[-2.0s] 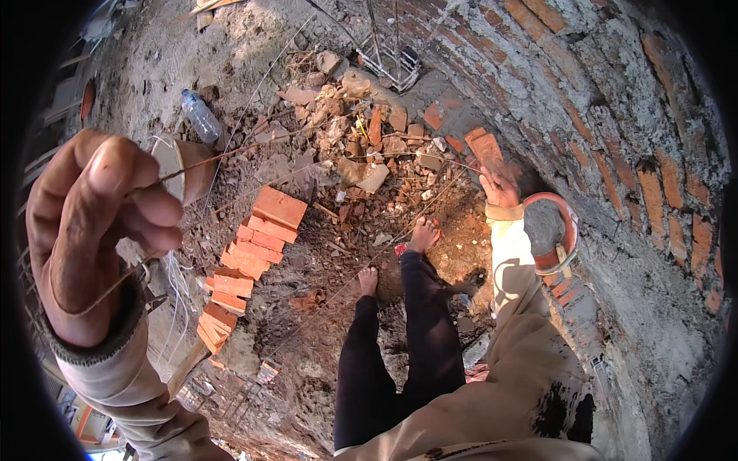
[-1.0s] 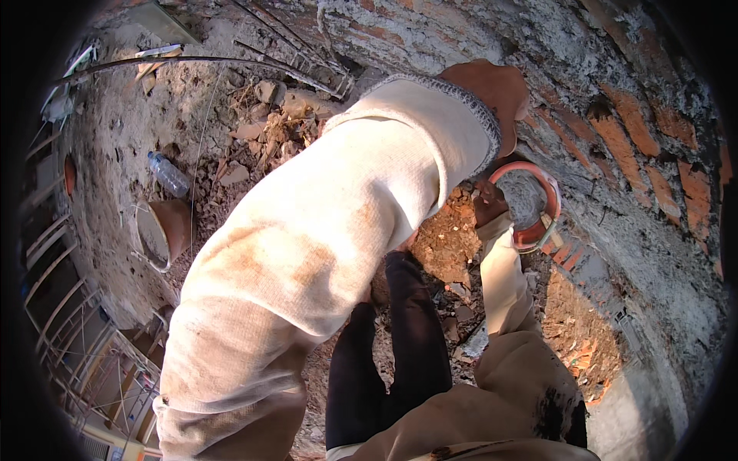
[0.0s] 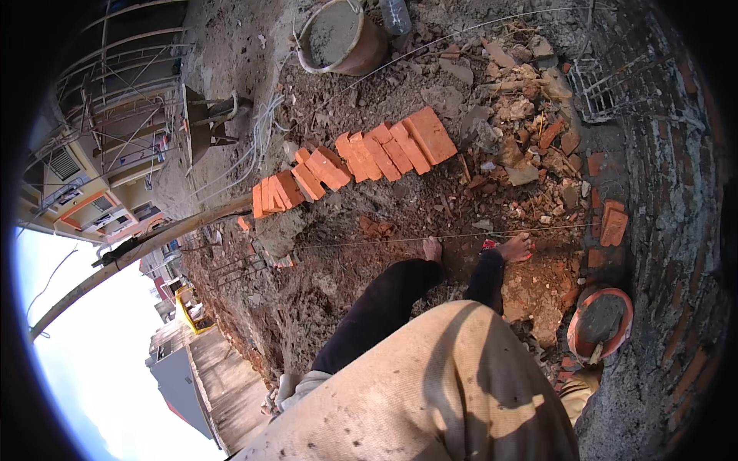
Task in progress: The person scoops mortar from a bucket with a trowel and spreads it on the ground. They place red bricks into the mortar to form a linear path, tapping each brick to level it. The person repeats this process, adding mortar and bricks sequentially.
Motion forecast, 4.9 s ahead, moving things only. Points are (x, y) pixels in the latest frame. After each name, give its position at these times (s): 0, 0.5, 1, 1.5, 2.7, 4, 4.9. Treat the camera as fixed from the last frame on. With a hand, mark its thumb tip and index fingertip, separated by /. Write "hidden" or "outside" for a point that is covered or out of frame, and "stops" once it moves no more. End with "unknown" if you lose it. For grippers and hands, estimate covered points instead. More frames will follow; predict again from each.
orange mortar bucket: (601, 324) (563, 317) (408, 274) (328, 299) (323, 331) (310, 337) (324, 340)
wooden-handled trowel: (597, 352) (582, 346) (428, 261) (319, 280) (352, 290) (337, 306) (341, 320)
left hand: (587, 433)/(605, 425) (420, 355)/(427, 340) (388, 326)/(404, 333) (295, 324)/(308, 332) (296, 352)/(303, 354) (284, 366)/(290, 371) (294, 376)/(297, 382)
right hand: (540, 247)/(538, 252) (578, 369)/(565, 377) (417, 351)/(406, 347) (329, 298)/(323, 276) (336, 310)/(332, 296) (317, 324)/(316, 309) (317, 336)/(320, 318)

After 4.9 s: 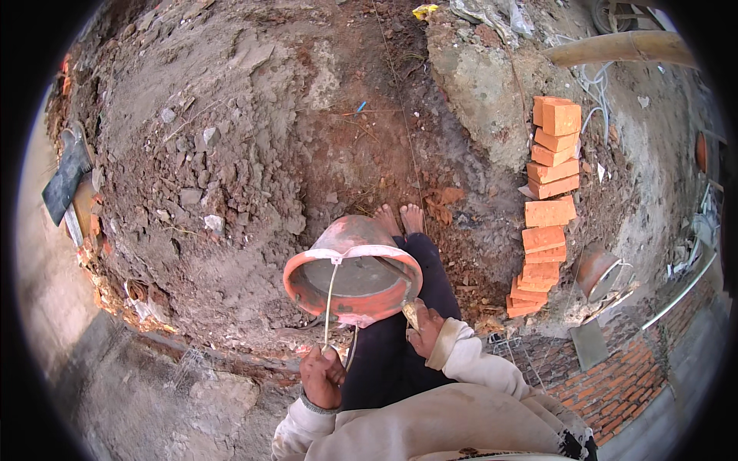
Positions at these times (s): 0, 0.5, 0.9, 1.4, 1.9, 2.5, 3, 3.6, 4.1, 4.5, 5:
orange mortar bucket: (353, 274) (344, 259) (334, 218) (334, 237) (332, 281) (328, 246) (339, 138) (330, 87) (328, 79) (307, 81) (329, 66)
wooden-handled trowel: (406, 300) (405, 285) (394, 248) (386, 263) (387, 296) (393, 263) (387, 185) (396, 144) (402, 151) (360, 125) (406, 130)
left hand: (327, 350)/(326, 364) (323, 335)/(320, 352) (311, 310)/(310, 333) (313, 325)/(315, 340) (320, 343)/(317, 357) (324, 313)/(326, 325) (368, 187)/(372, 198) (369, 123)/(373, 134) (383, 86)/(391, 97) (359, 99)/(365, 112) (328, 102)/(328, 119)
right hand: (414, 332)/(421, 300) (417, 316)/(420, 283) (413, 279)/(410, 245) (396, 296)/(396, 265) (399, 322)/(399, 294) (406, 297)/(407, 262) (401, 208)/(393, 182) (411, 152)/(398, 134) (402, 166)/(398, 147) (371, 132)/(368, 122) (439, 150)/(412, 123)

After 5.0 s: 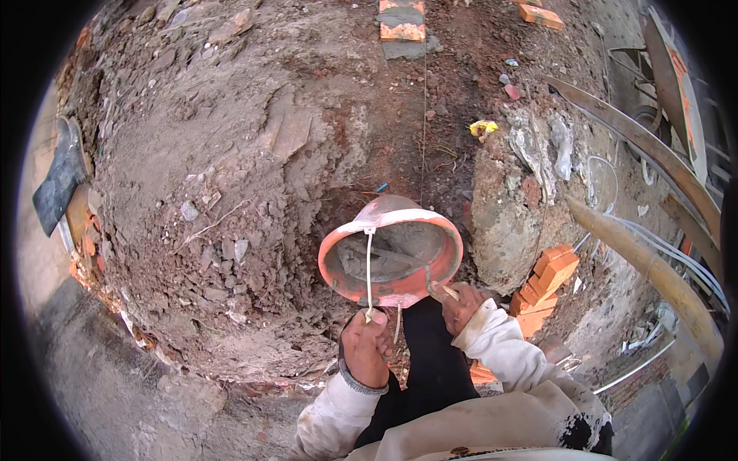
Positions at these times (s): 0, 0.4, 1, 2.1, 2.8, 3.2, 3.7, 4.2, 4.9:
orange mortar bucket: (390, 252) (336, 350) outside outside outside outside (440, 455) (503, 406) (521, 360)
wooden-handled trowel: (429, 281) (421, 307) (354, 353) (369, 403) (358, 396) (365, 388) outside (491, 453) (505, 384)
left hand: (386, 315)/(382, 326) (369, 396)/(377, 395) outside outside outside outside (432, 459)/(424, 460) (513, 443)/(510, 443) (523, 345)/(517, 340)
right hand: (450, 306)/(437, 280) (435, 331)/(425, 299) (385, 376)/(350, 350) (378, 422)/(381, 399) (335, 406)/(344, 387) (351, 403)/(362, 387) (420, 399)/(426, 390) (485, 400)/(479, 394) (508, 382)/(503, 380)

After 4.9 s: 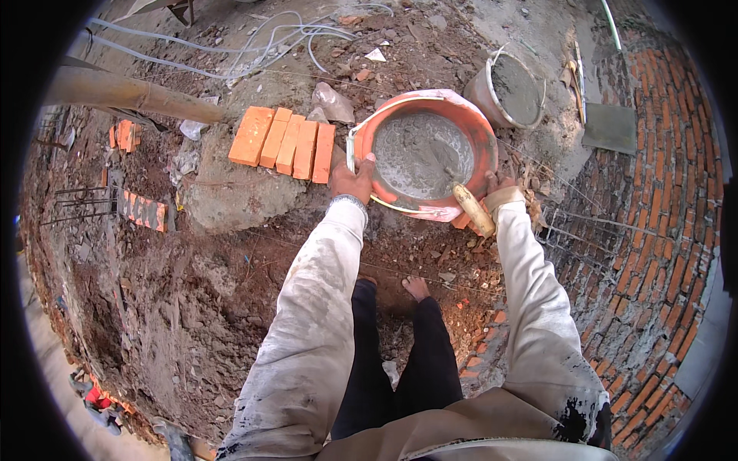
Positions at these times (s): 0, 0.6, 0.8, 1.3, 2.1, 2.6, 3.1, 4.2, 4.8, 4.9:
orange mortar bucket: (424, 156) (428, 157) (421, 154) (421, 158) (419, 162) (423, 161) (423, 162) (293, 318) (251, 362) (245, 355)
wooden-handled trowel: (459, 190) (453, 125) (434, 158) (446, 180) (439, 178) (484, 145) (440, 196) (500, 280) (239, 264) (211, 247)
left hand: (367, 164)/(359, 172) (384, 160)/(376, 154) (378, 157)/(371, 152) (380, 159)/(375, 154) (372, 167)/(362, 161) (372, 165)/(361, 163) (377, 168)/(373, 167) (374, 344)/(388, 345) (277, 370)/(282, 374) (267, 370)/(274, 373)
right hand: (479, 176)/(486, 179) (466, 164)/(469, 138) (448, 196)/(446, 169) (450, 204)/(444, 179) (478, 213)/(451, 205) (509, 185)/(506, 160) (447, 214)/(441, 199) (505, 304)/(496, 272) (267, 273)/(257, 262) (231, 256)/(224, 243)

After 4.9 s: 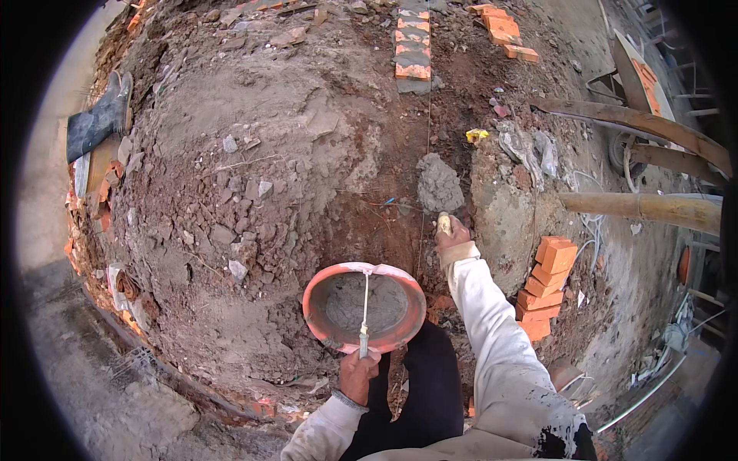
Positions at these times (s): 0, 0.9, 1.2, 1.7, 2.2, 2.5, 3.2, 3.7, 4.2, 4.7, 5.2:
orange mortar bucket: (364, 307) (369, 248) (364, 255) (373, 270) (355, 240) (365, 257) (355, 253) (360, 236) (368, 246) (373, 248) (375, 248)
wooden-handled trowel: (441, 196) (425, 108) (396, 119) (402, 132) (417, 248) (407, 285) (392, 281) (411, 261) (417, 147) (409, 137) (415, 140)
left hand: (377, 355)/(377, 362) (372, 313)/(369, 318) (365, 315)/(363, 317) (367, 336)/(368, 340) (377, 287)/(376, 297) (443, 320)/(434, 320) (410, 325)/(401, 333) (358, 277)/(360, 292) (368, 289)/(365, 305) (375, 298)/(371, 311) (378, 299)/(375, 311)
right hand: (441, 229)/(448, 213) (416, 130)/(413, 134) (396, 136)/(406, 137) (400, 151)/(411, 151) (447, 280)/(446, 256) (411, 299)/(414, 281) (400, 294)/(397, 277) (437, 297)/(434, 276) (412, 175)/(421, 169) (404, 157)/(413, 159) (404, 154)/(413, 159)

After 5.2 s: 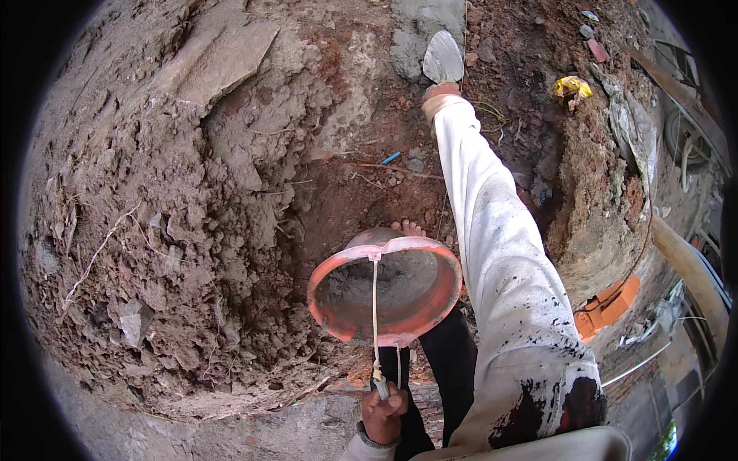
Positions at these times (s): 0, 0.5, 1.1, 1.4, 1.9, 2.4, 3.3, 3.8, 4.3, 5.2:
orange mortar bucket: (384, 287) (384, 291) (387, 286) (390, 284) (389, 285) (383, 288) (380, 328) (406, 372) (367, 386) (372, 326)
wooden-handled trowel: (443, 62) (429, 76) (419, 68) (432, 61) (460, 53) (430, 75) (451, 327) (410, 344) (406, 342) (419, 136)
left hand: (395, 398)/(391, 406) (396, 396)/(391, 404) (400, 393)/(391, 401) (402, 393)/(392, 402) (400, 389)/(390, 402) (396, 394)/(391, 403) (434, 412)/(425, 415) outside/(463, 454) (401, 434)/(405, 432) (376, 406)/(375, 414)
right hand: (424, 83)/(438, 91) (424, 98)/(438, 104) (423, 99)/(424, 94) (421, 85)/(431, 88) (452, 82)/(443, 93) (415, 100)/(426, 106) (482, 362)/(488, 339) (408, 356)/(412, 341) (443, 384)/(443, 363) (414, 178)/(428, 170)

